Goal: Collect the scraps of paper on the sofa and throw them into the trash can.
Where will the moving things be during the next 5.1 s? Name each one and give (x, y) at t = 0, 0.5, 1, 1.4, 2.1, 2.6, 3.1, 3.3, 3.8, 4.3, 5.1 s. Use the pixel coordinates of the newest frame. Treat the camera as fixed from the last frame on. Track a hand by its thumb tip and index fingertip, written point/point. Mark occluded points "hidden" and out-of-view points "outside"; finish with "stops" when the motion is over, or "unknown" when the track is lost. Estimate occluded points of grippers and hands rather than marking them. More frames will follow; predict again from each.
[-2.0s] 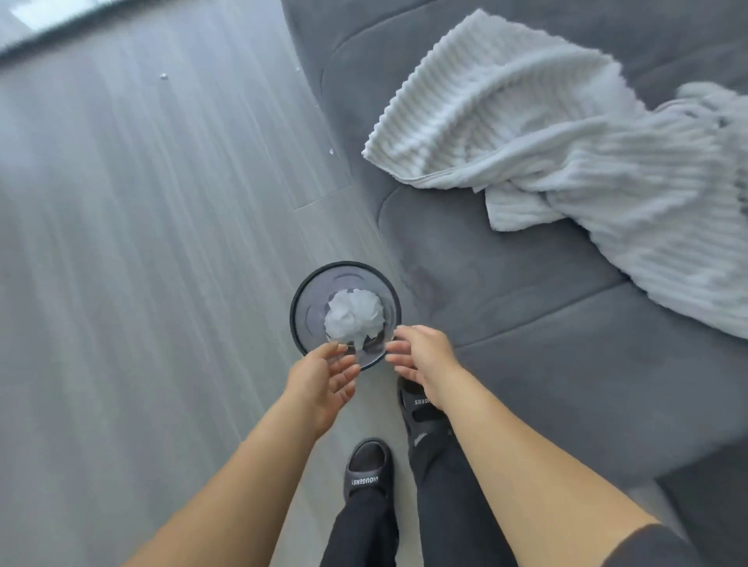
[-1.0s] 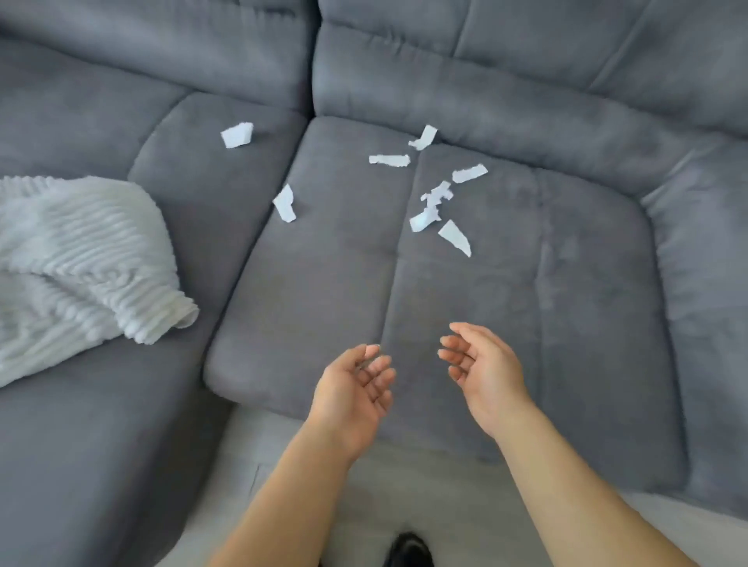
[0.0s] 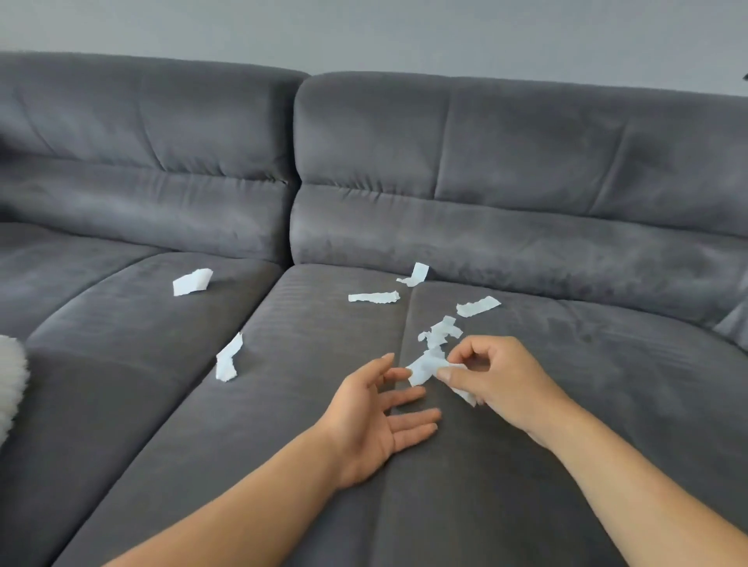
white paper scrap: (458, 378) (373, 423) (357, 406) (355, 413) (354, 416) (355, 416) (355, 417) (354, 416) (361, 412) (356, 400) (336, 380)
white paper scrap: (423, 367) (424, 362) (349, 368) (362, 380) (365, 393) (365, 394) (366, 395) (365, 394) hidden hidden hidden
white paper scrap: (441, 332) (441, 332) (441, 332) (441, 332) (371, 366) (371, 373) (373, 372) (370, 369) hidden hidden hidden
white paper scrap: (478, 306) (478, 306) (478, 306) (478, 306) (478, 306) (467, 308) (466, 308) (417, 307) (367, 369) (356, 357) hidden
white paper scrap: (415, 275) (415, 275) (415, 275) (415, 275) (415, 275) (415, 275) (415, 275) (415, 275) (418, 271) (404, 288) (352, 333)
white paper strip: (374, 297) (374, 297) (374, 297) (374, 297) (374, 297) (374, 297) (374, 297) (374, 297) (374, 297) (374, 297) (358, 283)
left hand: (399, 358)/(422, 380) (399, 358)/(426, 374) (362, 331)/(385, 355) (375, 346)/(394, 366) (376, 346)/(398, 367) (378, 351)/(395, 371) (380, 351)/(398, 370) (372, 346)/(394, 362) (366, 348)/(389, 357) (359, 344)/(376, 344) (331, 329)/(352, 323)
right hand: (432, 374)/(445, 377) (412, 367)/(420, 343) (354, 370)/(357, 366) (418, 364)/(413, 325) (424, 314)/(429, 311) (476, 316)/(479, 324) (481, 303)/(474, 310) (415, 298)/(412, 302) (398, 293)/(392, 293) (396, 294)/(377, 291) (364, 288)/(364, 293)

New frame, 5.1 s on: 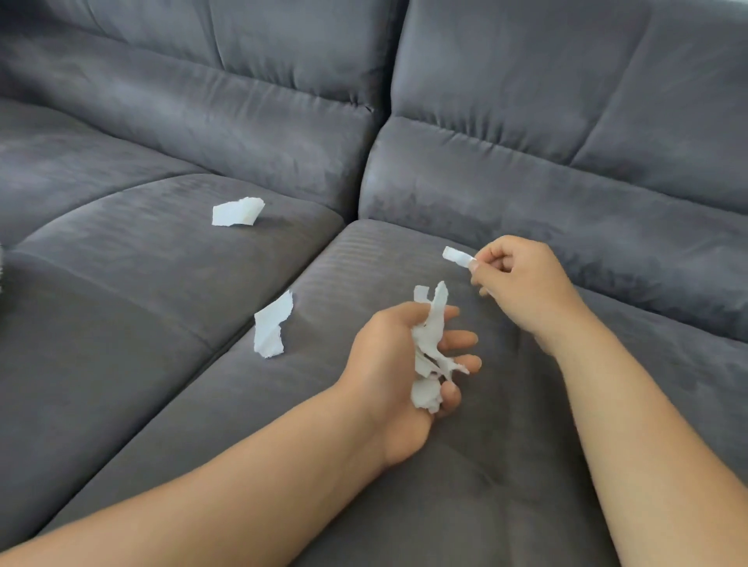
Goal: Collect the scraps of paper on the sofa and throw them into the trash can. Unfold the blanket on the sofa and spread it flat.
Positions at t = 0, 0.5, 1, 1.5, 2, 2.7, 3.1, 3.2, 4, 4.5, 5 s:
white paper scrap: (427, 394) (382, 332) (242, 276) (268, 301) (273, 296) hidden hidden hidden hidden hidden hidden
white paper strip: (459, 257) (386, 275) hidden hidden hidden hidden hidden hidden hidden hidden hidden
white paper scrap: (271, 325) (271, 325) (295, 248) (274, 262) (274, 251) hidden hidden hidden hidden hidden hidden
white paper scrap: (237, 212) (237, 212) (237, 212) (237, 212) (276, 199) outside hidden hidden hidden hidden hidden
left hand: (435, 317)/(468, 315) (395, 262)/(406, 256) (252, 226)/(258, 216) (268, 244)/(289, 254) (271, 235)/(290, 243) (215, 520)/outside unknown
right hand: (470, 265)/(469, 272) (441, 248)/(432, 253) (315, 243)/(293, 244) (258, 183)/(245, 188) (277, 216)/(258, 215) unknown

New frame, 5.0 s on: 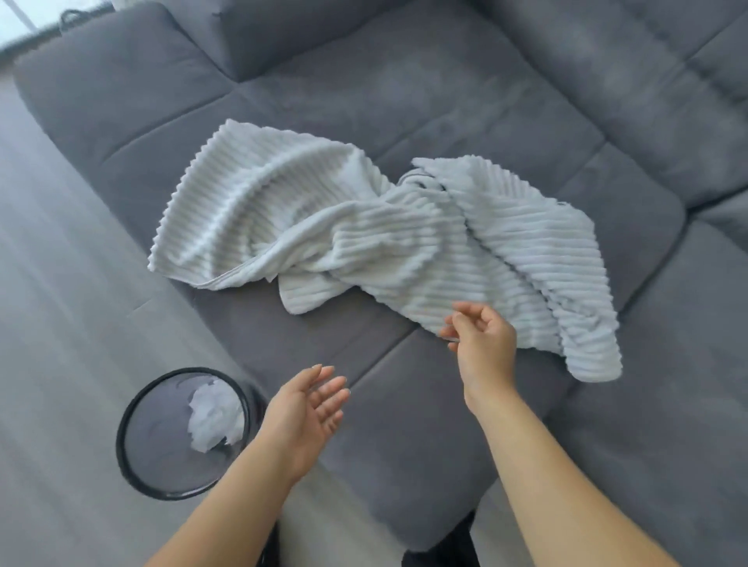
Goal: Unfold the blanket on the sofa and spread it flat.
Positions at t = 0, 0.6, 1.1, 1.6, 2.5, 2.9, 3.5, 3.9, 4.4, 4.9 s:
white ribbed blanket: (392, 240) (389, 256) (441, 291) (543, 342) (632, 392) (602, 422) (660, 389) (661, 400) (697, 382) (678, 356)
left hand: (319, 372)/(332, 375) (558, 318)/(580, 339) (730, 403)/(705, 406) outside outside outside (731, 339)/(730, 317) outside outside outside
right hand: (450, 318)/(446, 308) (657, 351)/(625, 340) outside/(726, 375) outside outside outside outside outside outside outside

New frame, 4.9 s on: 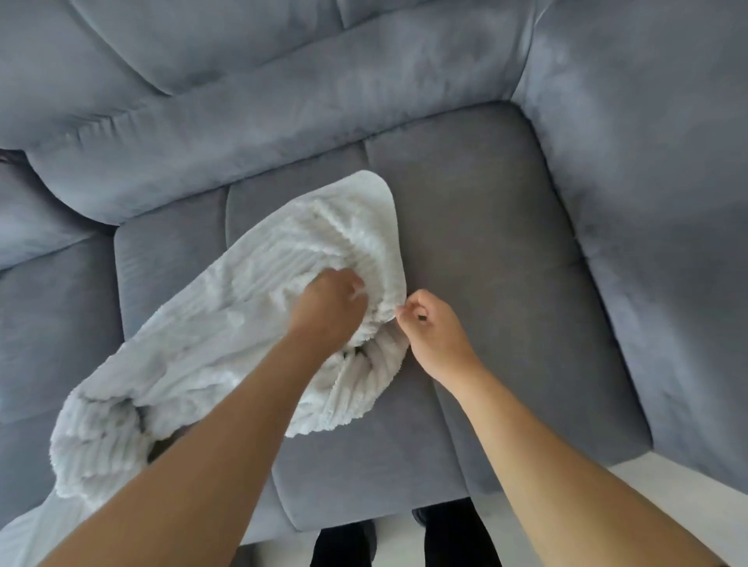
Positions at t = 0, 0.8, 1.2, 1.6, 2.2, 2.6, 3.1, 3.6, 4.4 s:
white ribbed blanket: (240, 333) (235, 334) (234, 340) (245, 342) (324, 312) (426, 303) (426, 314) (428, 344) (446, 350)
left hand: (360, 295)/(359, 278) (329, 317)/(333, 316) (317, 318)/(316, 330) (357, 337)/(383, 322) (466, 321)/(464, 323) (586, 334)/(576, 336) (567, 329)/(579, 317) (447, 229)/(442, 224) (488, 288)/(482, 289)
right hand: (398, 306)/(402, 320) (406, 377)/(420, 326) (423, 415)/(426, 401) (424, 416)/(421, 418) (504, 431)/(505, 455) (629, 453)/(612, 487) (633, 441)/(633, 439) (576, 322)/(575, 312) (584, 324)/(575, 325)

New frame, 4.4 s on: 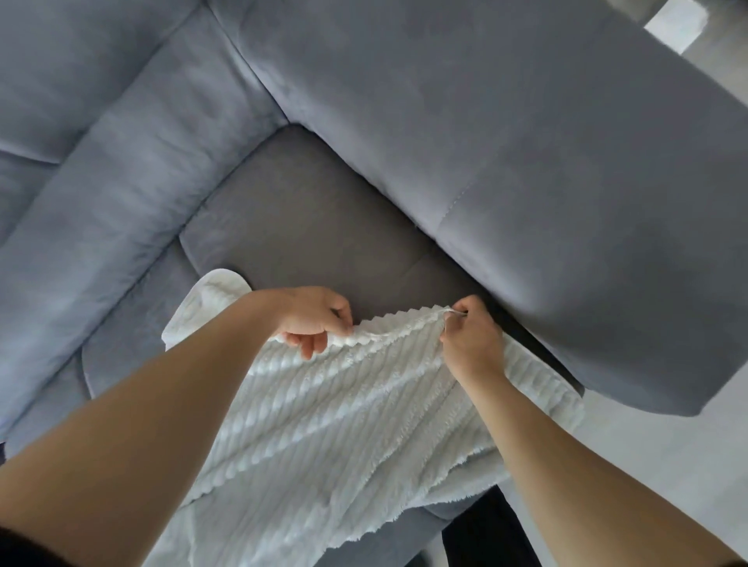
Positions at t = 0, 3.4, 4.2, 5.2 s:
white ribbed blanket: (333, 421) (351, 328) (340, 347) (361, 361)
left hand: (346, 333)/(344, 335) (156, 262)/(162, 257) (331, 183)/(337, 175) (446, 283)/(454, 267)
right hand: (457, 311)/(450, 316) (293, 158)/(300, 128) (502, 345)/(504, 367) (564, 410)/(565, 431)

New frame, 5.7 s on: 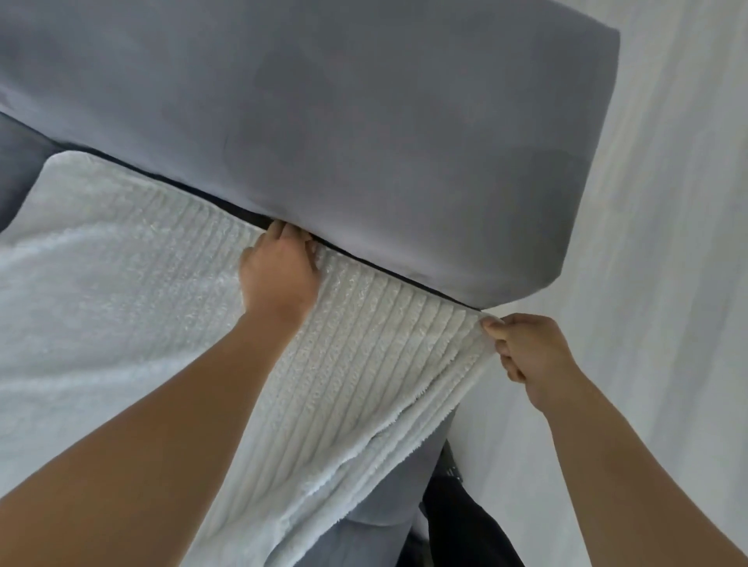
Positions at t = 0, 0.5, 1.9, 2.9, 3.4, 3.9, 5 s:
white ribbed blanket: (257, 397) (175, 388) (201, 474) (174, 509) (174, 509) (163, 416) (143, 419)
left hand: (306, 242)/(302, 240) (344, 374)/(355, 359) (434, 526)/(430, 527) outside outside outside outside
right hand: (482, 323)/(492, 337) (475, 334)/(463, 335) (480, 333)/(482, 352) unknown

